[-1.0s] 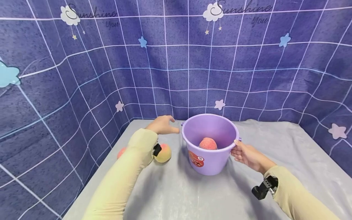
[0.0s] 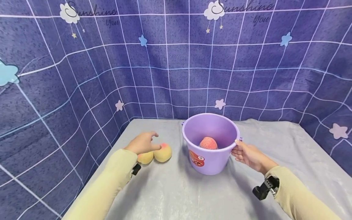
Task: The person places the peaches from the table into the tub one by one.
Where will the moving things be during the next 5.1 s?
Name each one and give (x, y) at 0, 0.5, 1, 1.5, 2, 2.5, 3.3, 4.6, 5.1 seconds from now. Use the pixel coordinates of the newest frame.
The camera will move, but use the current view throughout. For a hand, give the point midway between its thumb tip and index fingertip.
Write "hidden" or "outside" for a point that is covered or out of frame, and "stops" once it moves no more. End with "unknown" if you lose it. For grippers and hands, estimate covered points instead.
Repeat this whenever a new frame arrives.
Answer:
yellow peach with pink blush: (123, 174) (123, 174) (123, 174) (123, 174) (123, 174) (123, 174) (123, 173) (123, 169) (124, 160)
left hand: (156, 142) (144, 153) (135, 157) (124, 163) (121, 167) (124, 166) (124, 169) (122, 164) (125, 156)

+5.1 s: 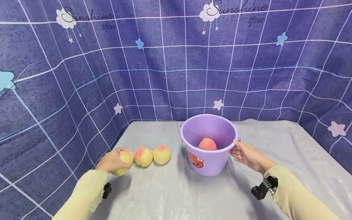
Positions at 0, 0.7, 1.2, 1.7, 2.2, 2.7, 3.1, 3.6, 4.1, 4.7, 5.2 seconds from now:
yellow peach with pink blush: (121, 163) (127, 152) (128, 149) (133, 148) (140, 145) (155, 139) (167, 133) (176, 129) (187, 127) (198, 126) (208, 125)
left hand: (123, 159) (127, 150) (130, 148) (135, 146) (142, 142) (155, 136) (167, 130) (177, 126) (189, 125) (201, 124) (210, 124)

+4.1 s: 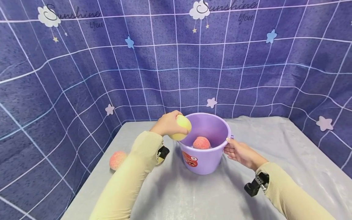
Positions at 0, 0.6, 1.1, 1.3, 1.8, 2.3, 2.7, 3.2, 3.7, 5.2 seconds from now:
yellow peach with pink blush: (180, 127) (191, 125) (200, 125) (199, 125) (199, 127) (199, 126) (198, 126) (199, 125) (199, 125) (192, 148)
left hand: (181, 125) (193, 124) (202, 123) (201, 123) (201, 123) (201, 123) (200, 123) (201, 123) (201, 123) (164, 123)

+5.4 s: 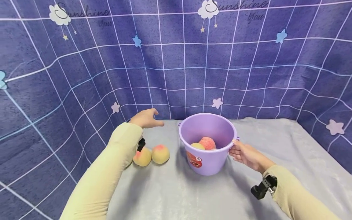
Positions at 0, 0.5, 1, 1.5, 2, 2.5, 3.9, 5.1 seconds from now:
left hand: (157, 119) (156, 128) (159, 138) (158, 145) (162, 150) (163, 153) (162, 154) (161, 148)

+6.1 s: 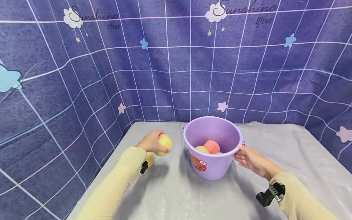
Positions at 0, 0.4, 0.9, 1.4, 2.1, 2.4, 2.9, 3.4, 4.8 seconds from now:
yellow peach with pink tip: (163, 145) (163, 140) (164, 136) (165, 133) (170, 131) (175, 129) (183, 128) (197, 129) (211, 129)
left hand: (163, 143) (163, 139) (164, 134) (165, 131) (170, 129) (174, 127) (182, 125) (195, 127) (212, 126)

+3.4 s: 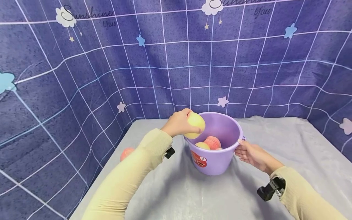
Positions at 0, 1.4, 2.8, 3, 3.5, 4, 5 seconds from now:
yellow peach with pink tip: (194, 125) (208, 125) (207, 125) (207, 125) (207, 125) (219, 139) (219, 139)
left hand: (193, 123) (209, 122) (208, 123) (208, 123) (209, 123) (209, 118) (192, 123)

